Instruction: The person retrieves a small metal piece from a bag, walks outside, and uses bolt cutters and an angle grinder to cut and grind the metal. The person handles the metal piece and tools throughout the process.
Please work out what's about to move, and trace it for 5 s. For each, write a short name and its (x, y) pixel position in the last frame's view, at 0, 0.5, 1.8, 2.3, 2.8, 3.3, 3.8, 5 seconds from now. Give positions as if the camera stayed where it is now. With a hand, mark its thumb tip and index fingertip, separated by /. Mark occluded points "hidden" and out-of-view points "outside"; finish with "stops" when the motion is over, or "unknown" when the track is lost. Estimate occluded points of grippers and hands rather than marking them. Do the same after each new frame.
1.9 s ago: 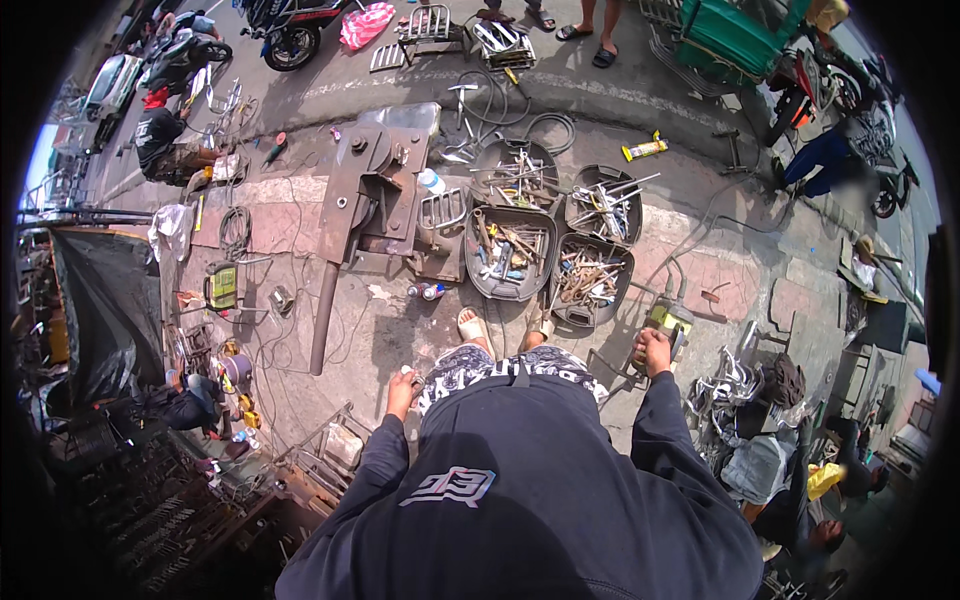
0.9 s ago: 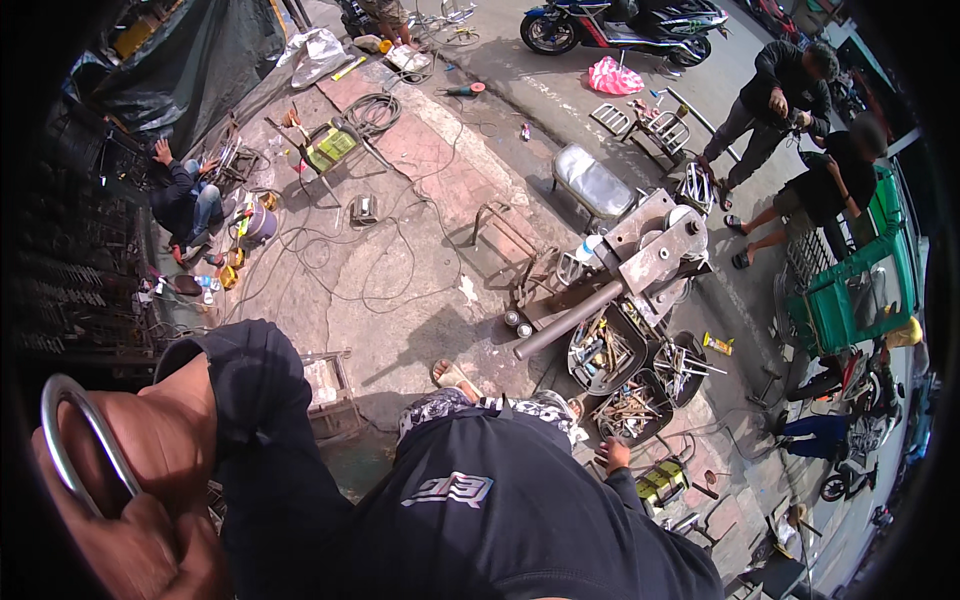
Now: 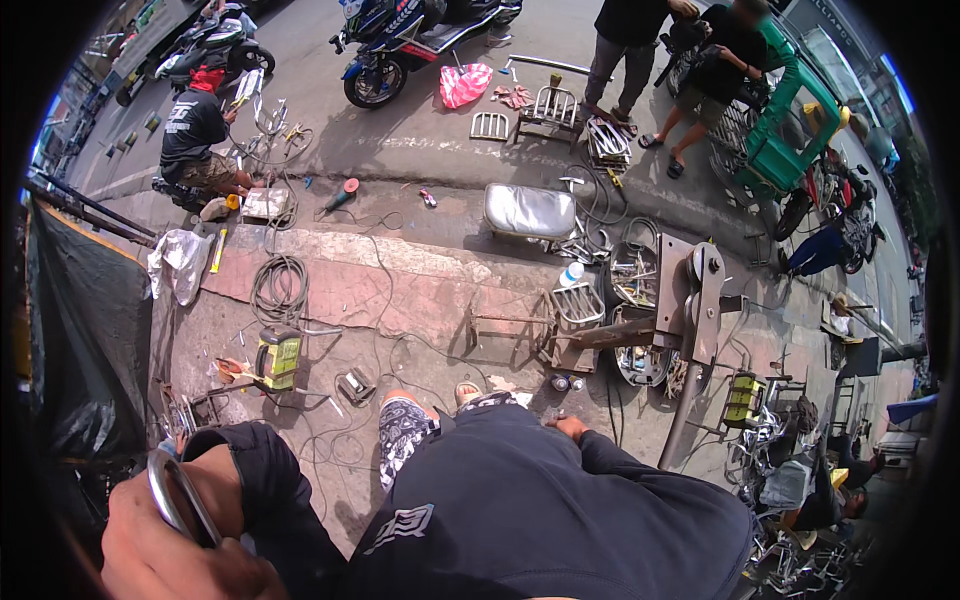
U-shaped steel hook with bracket: (182, 498) (256, 170) (306, 138) (308, 153) (284, 95) (269, 30) (306, 1) (310, 6)
yellow-handled locking pliers: (293, 138) (293, 138) (293, 138) (293, 138) (303, 82) (303, 11) (328, 3) (331, 6)
left hand: outside (260, 148)/(270, 153) (308, 132)/(306, 139) (305, 148)/(306, 154) (294, 88)/(296, 95) (261, 25)/(272, 28) outside outside/(316, 1)
right hand: (547, 423)/(548, 422) (472, 330)/(475, 335) (323, 99)/(325, 103) (321, 95)/(323, 100) (321, 90)/(329, 92) (303, 15)/(301, 18) (330, 8)/(323, 9) (335, 7)/(325, 14)

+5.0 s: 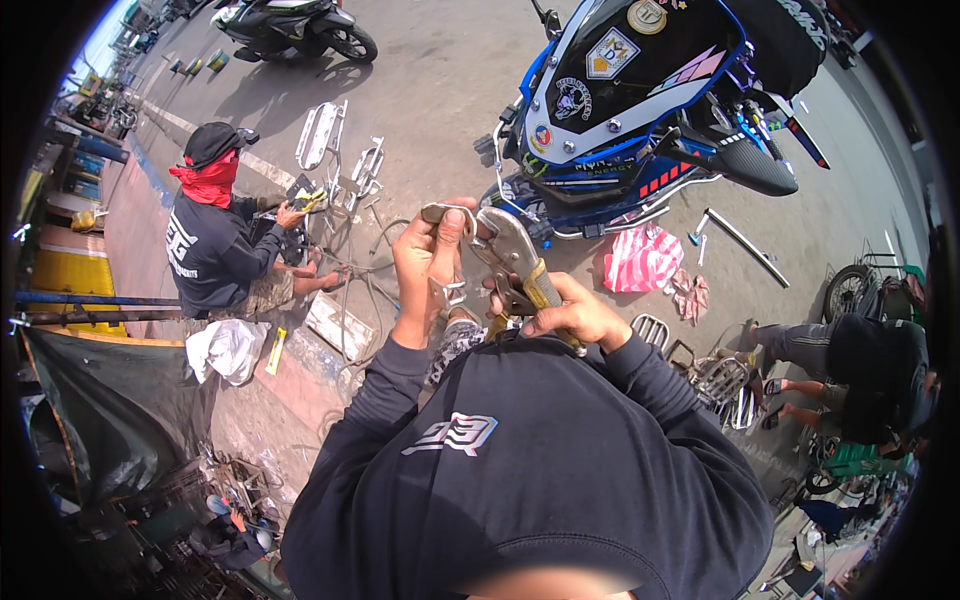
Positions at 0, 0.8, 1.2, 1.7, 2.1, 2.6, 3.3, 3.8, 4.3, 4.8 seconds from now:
U-shaped steel hook with bracket: (449, 252) (438, 255) (447, 272) (387, 250) (383, 248) (387, 255) (397, 249) (452, 251) (457, 275) (468, 267)
yellow-handled locking pliers: (519, 274) (517, 276) (505, 269) (452, 266) (449, 250) (450, 248) (458, 252) (497, 274) (523, 282) (528, 277)
left hand: (464, 211)/(469, 205) (468, 223)/(476, 243) (451, 223)/(476, 230) (377, 228)/(393, 225) (379, 238)/(385, 234) (381, 235)/(384, 231) (393, 233)/(401, 231) (435, 215)/(456, 225) (456, 222)/(476, 233) (469, 218)/(486, 235)
right hand: (535, 334)/(492, 288) (542, 331)/(493, 290) (524, 323)/(499, 292) (528, 273)/(520, 309) (519, 275)/(528, 275) (520, 270)/(520, 248) (535, 292)/(532, 275) (523, 332)/(490, 270) (550, 348)/(507, 308) (543, 335)/(508, 304)

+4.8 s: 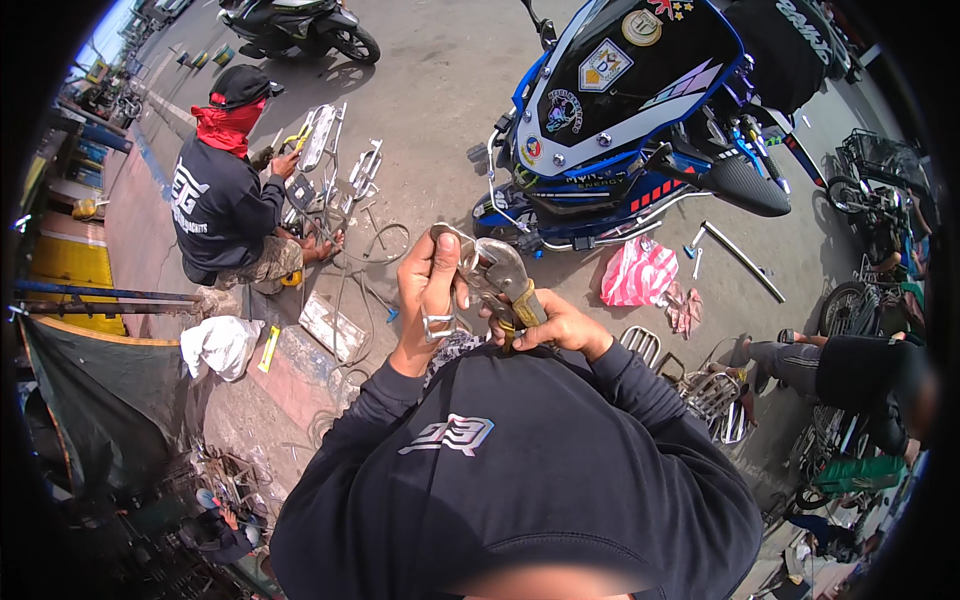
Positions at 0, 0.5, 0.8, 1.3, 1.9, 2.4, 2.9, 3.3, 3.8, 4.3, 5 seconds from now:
U-shaped steel hook with bracket: (444, 280) (423, 250) (415, 272) (431, 269) (429, 259) (438, 243) (450, 268) (415, 283) (442, 276) (417, 278) (407, 296)
small flat metal piece: hidden hidden hidden hidden hidden hidden (470, 265) (430, 245) (451, 227) (421, 248) (413, 253)
yellow-handled locking pliers: (509, 289) (517, 276) (540, 278) (540, 276) (532, 271) (530, 274) (506, 282) (512, 284) (490, 278) (501, 286) (498, 293)
left hand: (446, 233)/(464, 249) (428, 202)/(442, 201) (462, 254)/(464, 258) (467, 264)/(471, 255) (473, 246)/(477, 236) (451, 204)/(454, 190) (451, 245)/(472, 254) (424, 250)/(436, 246) (444, 234)/(458, 245) (424, 251)/(437, 239) (423, 254)/(430, 257)
right hand: (521, 348)/(488, 316) (537, 330)/(503, 291) (567, 338)/(521, 292) (585, 321)/(547, 302) (561, 320)/(534, 295) (540, 322)/(510, 280) (514, 329)/(495, 287) (519, 330)/(498, 291) (510, 328)/(492, 283) (507, 332)/(493, 286) (510, 338)/(488, 298)

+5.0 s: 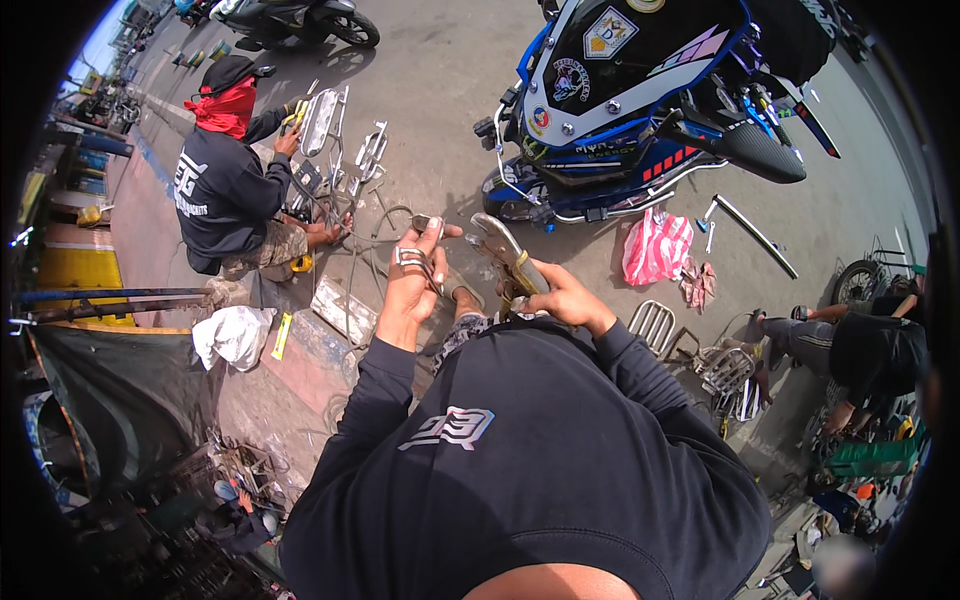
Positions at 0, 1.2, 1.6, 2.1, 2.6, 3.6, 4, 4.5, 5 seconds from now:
U-shaped steel hook with bracket: (418, 267) (445, 254) (392, 239) (377, 231) (434, 242) (447, 263) (450, 275) (461, 274) (458, 260)
small flat metal piece: (423, 223) (449, 214) (447, 209) (444, 201) (441, 193) (457, 191) (456, 193) (460, 203) hidden
yellow-handled locking pliers: (511, 262) (499, 255) (446, 260) (446, 240) (502, 249) (512, 249) (511, 249) (503, 254) (479, 248)
left hand: (433, 224)/(441, 227) (429, 204)/(448, 208) (403, 230)/(410, 228) (364, 218)/(386, 219) (425, 181)/(450, 186) (440, 179)/(465, 195) (440, 179)/(464, 195) (444, 190)/(464, 204) (421, 199)/(440, 207)
right hand: (525, 308)/(501, 268) (516, 290)/(504, 240) (500, 294)/(499, 257) (524, 239)/(520, 282) (539, 315)/(495, 278) (533, 312)/(497, 285) (533, 312)/(508, 291) (520, 310)/(494, 298) (499, 296)/(480, 253)

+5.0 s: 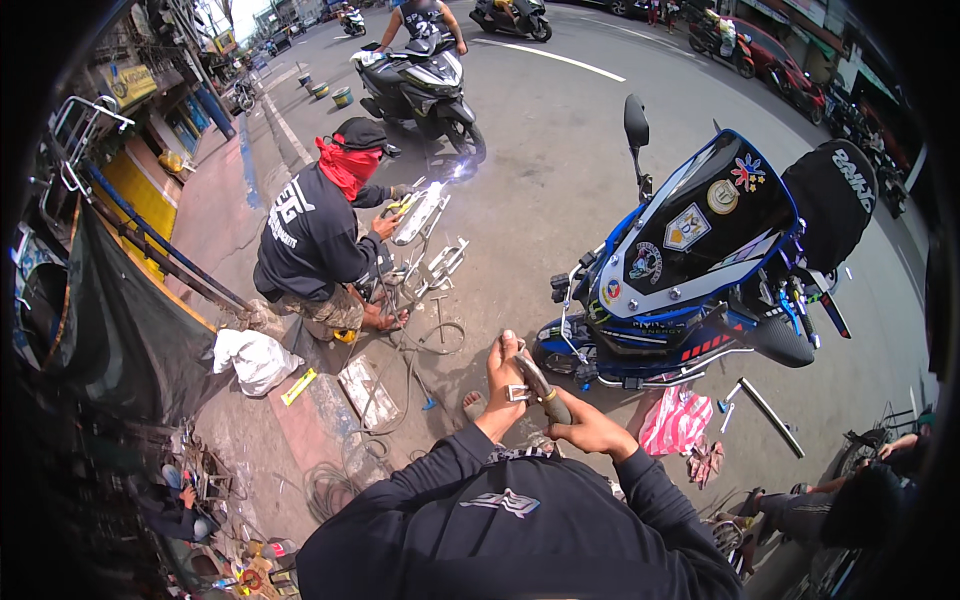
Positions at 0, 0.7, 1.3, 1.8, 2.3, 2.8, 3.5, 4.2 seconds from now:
U-shaped steel hook with bracket: (518, 391) (464, 358) (525, 411) (531, 424) (533, 429) (527, 425) stops
yellow-handled locking pliers: (540, 387) (514, 373) (564, 390) (566, 402) (562, 407) (558, 401) stops
left hand: (505, 331)/(517, 343) (456, 324)/(471, 339) (527, 328)/(540, 345) (526, 336)/(543, 352) (529, 341)/(542, 357) (510, 342)/(528, 351) (518, 335)/(537, 349) (522, 334)/(542, 352)
right hand: (544, 430)/(538, 391) (572, 398)/(562, 429) (583, 445)/(550, 413) (584, 453)/(551, 429) (564, 454)/(545, 434) (567, 451)/(539, 428) (571, 448)/(543, 424) (563, 444)/(549, 429)

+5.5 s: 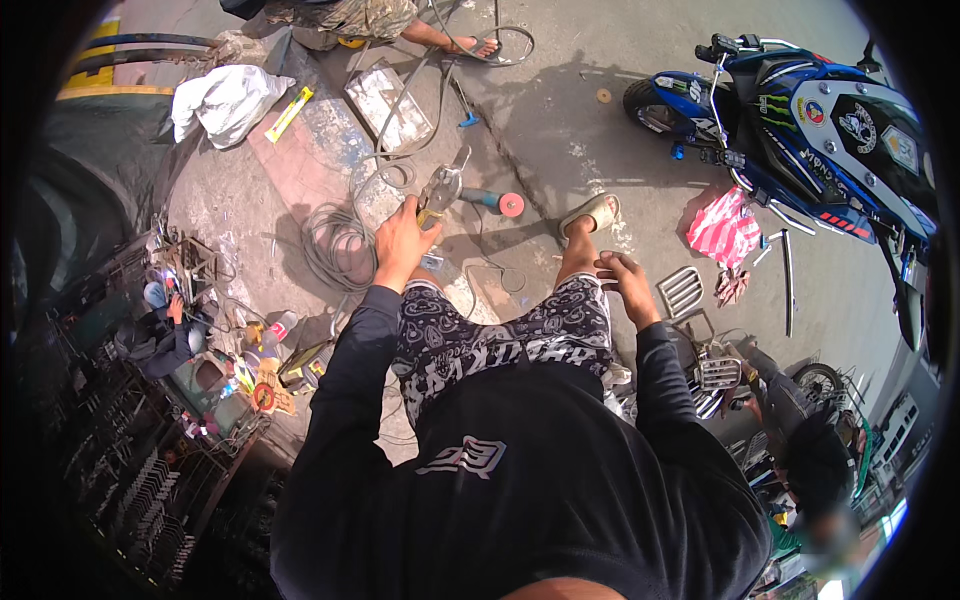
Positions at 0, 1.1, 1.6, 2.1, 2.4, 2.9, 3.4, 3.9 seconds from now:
U-shaped steel hook with bracket: hidden (390, 241) (377, 229) (397, 267) stops
small flat metal piece: (463, 154) (422, 206) (411, 191) (407, 196) (407, 196) (407, 196) (415, 200) (416, 200)
yellow-handled locking pliers: (437, 196) (408, 216) (395, 201) (385, 208) (385, 208) (385, 208) (393, 202) (393, 205)
teal angle grinder with red disc: (492, 199) (500, 194) (502, 198) (471, 208) (460, 214) (465, 215) (452, 226) (450, 219)
left hand: (439, 223)/(418, 207) (402, 228)/(395, 215) (389, 215)/(382, 201) (415, 261)/(418, 246) (452, 249)/(445, 224) (439, 237)/(432, 211) (391, 210)/(393, 200) (389, 212)/(390, 206)
right hand: (607, 255)/(598, 255) (509, 183)/(507, 190) (502, 191)/(508, 191) (474, 199)/(477, 197) (466, 206)/(467, 203) (472, 208)/(475, 207) (453, 224)/(463, 219) (448, 221)/(455, 217)

